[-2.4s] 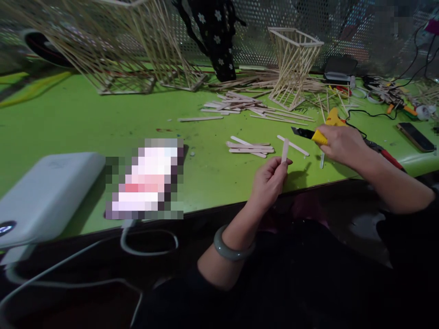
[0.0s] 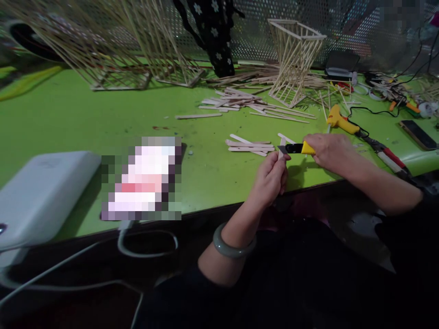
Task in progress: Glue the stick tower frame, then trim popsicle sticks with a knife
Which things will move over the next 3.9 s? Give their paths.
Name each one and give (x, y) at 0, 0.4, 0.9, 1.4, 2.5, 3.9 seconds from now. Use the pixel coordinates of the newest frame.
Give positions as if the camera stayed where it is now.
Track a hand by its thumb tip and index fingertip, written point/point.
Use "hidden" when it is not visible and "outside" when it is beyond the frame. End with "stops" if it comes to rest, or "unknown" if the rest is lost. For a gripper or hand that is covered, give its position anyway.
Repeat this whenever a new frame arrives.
yellow utility knife: (305, 148) (305, 150) (309, 148) (308, 151) (307, 149) (341, 121)
right hand: (316, 146)/(309, 145) (317, 151)/(310, 148) (317, 153)/(311, 149) (318, 153)/(312, 149) (315, 153)/(309, 151) (337, 128)/(335, 125)

